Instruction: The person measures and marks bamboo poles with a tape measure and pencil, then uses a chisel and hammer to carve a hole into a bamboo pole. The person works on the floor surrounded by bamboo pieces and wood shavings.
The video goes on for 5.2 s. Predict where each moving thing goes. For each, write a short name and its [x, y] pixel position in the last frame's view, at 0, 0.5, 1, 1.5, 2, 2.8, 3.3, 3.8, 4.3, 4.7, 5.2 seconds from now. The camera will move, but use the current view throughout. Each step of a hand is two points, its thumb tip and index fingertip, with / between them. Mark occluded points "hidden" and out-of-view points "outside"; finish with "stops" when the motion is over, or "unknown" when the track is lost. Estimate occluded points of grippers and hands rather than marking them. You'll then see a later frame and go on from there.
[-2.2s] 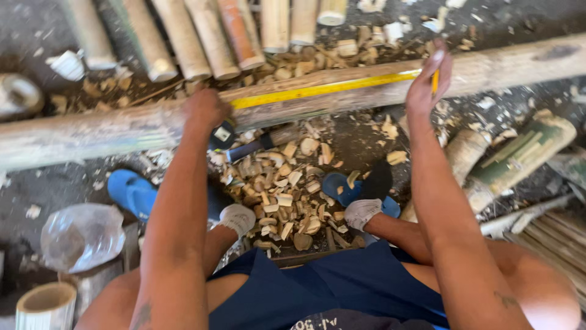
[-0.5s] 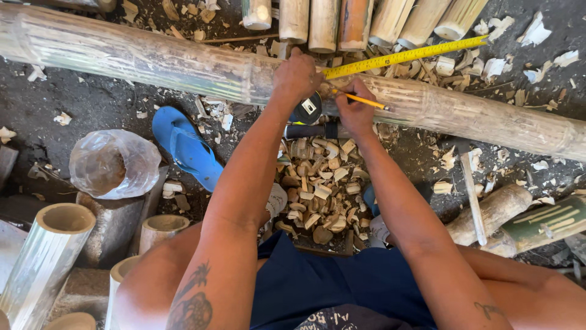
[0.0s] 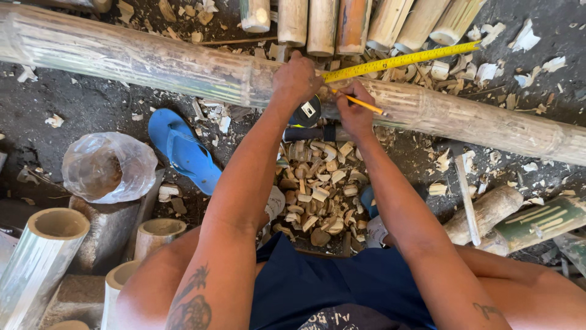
yellow and black tape measure: [307, 111] [260, 120] [204, 123] [195, 102] [181, 101] [179, 96] [184, 93] [187, 93] [188, 89] [196, 91] [172, 82]
yellow pencil: [361, 104] [375, 101] [329, 100] [348, 92] [346, 96] [343, 97] [330, 113] [295, 89] [297, 87] [230, 76] [238, 79]
left hand: [320, 79]/[311, 69] [293, 103]/[281, 101] [235, 103]/[224, 97] [216, 72]/[198, 68] [198, 67]/[181, 61] [192, 70]/[181, 68] [194, 66]/[178, 57] [198, 69]/[182, 66] [198, 66]/[182, 57] [193, 60]/[187, 49] [174, 60]/[158, 43]
right hand: [341, 94]/[345, 96] [359, 87]/[360, 77] [311, 93]/[312, 90] [333, 82]/[335, 82] [331, 81]/[332, 81] [328, 84]/[329, 80] [310, 82]/[310, 71] [277, 81]/[278, 81] [277, 84]/[278, 87] [221, 64]/[219, 58] [232, 69]/[229, 67]

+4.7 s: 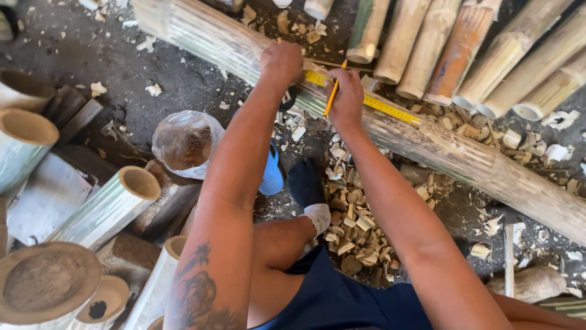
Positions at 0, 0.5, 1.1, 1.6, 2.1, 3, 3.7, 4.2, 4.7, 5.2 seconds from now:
yellow and black tape measure: [288, 97] [269, 84] [268, 84] [272, 86] [275, 85] [271, 83] [266, 95] [258, 195] [251, 207] [251, 207]
yellow pencil: [333, 93] [334, 97] [313, 116] [327, 99] [327, 95] [333, 92] [337, 105] [339, 137] [340, 147] [328, 104]
long bamboo pole: [398, 133] [398, 133] [398, 133] [398, 133] [398, 133] [398, 133] [398, 133] [398, 133] [398, 133] [427, 144]
left hand: [297, 70]/[293, 59] [282, 66]/[273, 48] [282, 69]/[268, 54] [280, 63]/[275, 48] [281, 60]/[276, 51] [289, 59]/[273, 48] [288, 70]/[275, 69] [273, 164]/[266, 152] [279, 137]/[290, 102] [296, 124]/[325, 78]
right hand: [328, 81]/[330, 76] [332, 87]/[331, 85] [308, 105]/[306, 95] [307, 83]/[306, 78] [310, 80]/[315, 84] [313, 80]/[318, 83] [316, 99]/[318, 103] [317, 137]/[319, 137] [319, 156]/[336, 123] [318, 133]/[334, 80]

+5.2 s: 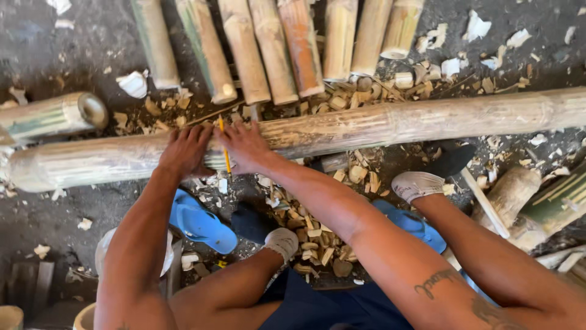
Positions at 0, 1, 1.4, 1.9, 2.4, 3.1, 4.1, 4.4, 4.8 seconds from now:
yellow pencil: [224, 147] [396, 121] [387, 125] [375, 144] [359, 138] [269, 128] [358, 168] [372, 190] [360, 168]
long bamboo pole: [320, 133] [482, 119] [439, 119] [415, 127] [401, 129] [440, 130] stops
short greenish bamboo tube: [155, 39] [155, 39] [155, 39] [155, 39] [155, 39] [154, 34] [287, 133] [294, 116] [336, 115]
left hand: [210, 177]/[209, 126] [321, 162]/[329, 108] [309, 161]/[308, 110] [310, 161]/[309, 110] [318, 150]/[311, 110] [183, 78]/[147, 65] [266, 149]/[278, 142] [303, 128]/[267, 93] [361, 104]/[326, 47]
right hand: [233, 174]/[215, 125] [398, 150]/[391, 105] [375, 142]/[379, 104] [355, 135]/[357, 132] [339, 130]/[342, 129] [242, 115]/[243, 115] [337, 189]/[330, 159] [343, 205]/[356, 162] [336, 174]/[344, 139]

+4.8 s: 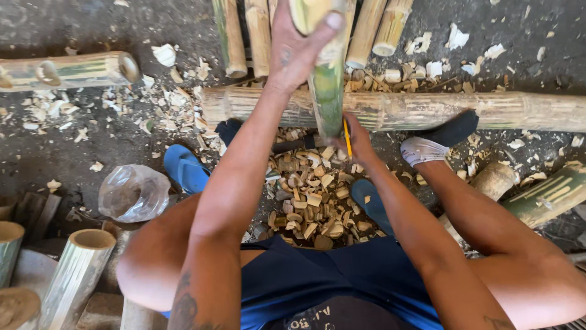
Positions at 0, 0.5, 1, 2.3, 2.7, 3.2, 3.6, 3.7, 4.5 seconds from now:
yellow pencil: [348, 139] [343, 121] [339, 128] [342, 127] [345, 130] [330, 148] [339, 162] [352, 153] [401, 85]
short greenish bamboo tube: [325, 64] [371, 7] [392, 14] [392, 25] [389, 30] outside outside outside [366, 17]
left hand: [336, 26]/outside [387, 57]/outside [395, 72]/outside [382, 88]/[348, 8] [380, 88]/[353, 19] [377, 105]/[355, 30] [377, 110]/[357, 34] [379, 103]/[359, 26] [307, 123]/[325, 78]
right hand: [326, 143]/[336, 112] [328, 120]/[335, 101] [336, 112]/[338, 98] [337, 105]/[338, 97] [341, 108]/[341, 102] [322, 142]/[322, 137] [324, 146]/[326, 145] [332, 141]/[341, 133] [356, 106]/[377, 90]

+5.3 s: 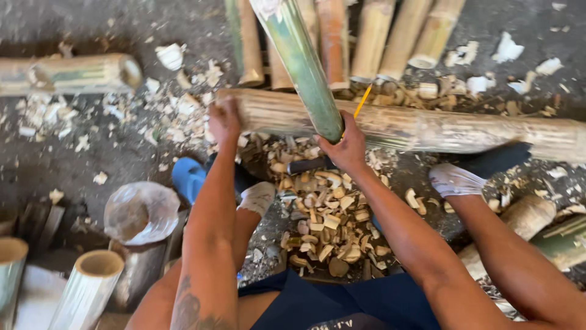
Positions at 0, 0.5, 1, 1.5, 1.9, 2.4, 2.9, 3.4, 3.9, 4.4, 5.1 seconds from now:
yellow pencil: [363, 102] [367, 108] [384, 117] [454, 112] [449, 118] [431, 119] hidden hidden hidden hidden [376, 185]
long bamboo pole: [412, 130] [409, 139] [445, 133] [481, 145] [471, 134] outside stops
short greenish bamboo tube: [297, 55] [306, 64] [298, 70] [406, 69] [403, 69] [389, 68] [420, 102] [395, 127] [397, 125] [454, 140] [457, 143]
left hand: [232, 98]/[220, 103] [226, 99]/[223, 107] [225, 102]/[225, 116] [269, 98]/[244, 73] [346, 156]/[359, 105] [393, 64]/[352, 2] [465, 174]/[444, 81] [445, 197]/[453, 100] [436, 191]/[436, 100] [446, 190]/[442, 96] [444, 189]/[447, 99]
right hand: [319, 137]/[339, 112] [327, 141]/[347, 114] [344, 153]/[364, 123] [396, 138]/[424, 111] [394, 139]/[423, 114] [370, 150]/[400, 116] [361, 143]/[372, 117] [360, 139]/[368, 116] [365, 140]/[370, 120] [413, 146]/[417, 131] [365, 175]/[367, 169]

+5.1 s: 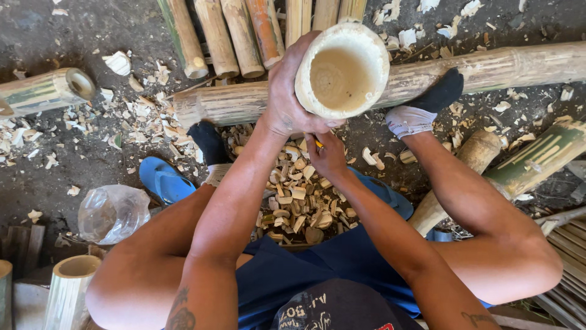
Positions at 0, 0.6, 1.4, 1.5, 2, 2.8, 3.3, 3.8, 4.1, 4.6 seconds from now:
yellow pencil: [319, 144] hidden hidden hidden [280, 57] [337, 73] [362, 77] [223, 99] [190, 101] [255, 146]
short greenish bamboo tube: [341, 73] [349, 94] [363, 72] [366, 61] [372, 30] [314, 4] [317, 29] [173, 48] [144, 44] [152, 43]
left hand: [342, 119]/[321, 34] [348, 133]/[331, 51] [358, 116]/[332, 29] [359, 112]/[336, 21] [365, 90]/outside [328, 29]/outside [322, 84]/[301, 51] [195, 77]/[178, 70] [171, 80]/[143, 74] [179, 64]/[171, 50]
right hand: [306, 135]/[308, 131] [302, 128]/[304, 123] [345, 82]/[340, 76] [333, 77]/[328, 71] [285, 68]/[280, 64] [324, 72]/[323, 73] [348, 80]/[346, 81] [233, 114]/[227, 104] [201, 111]/[197, 103] [266, 146]/[268, 146]

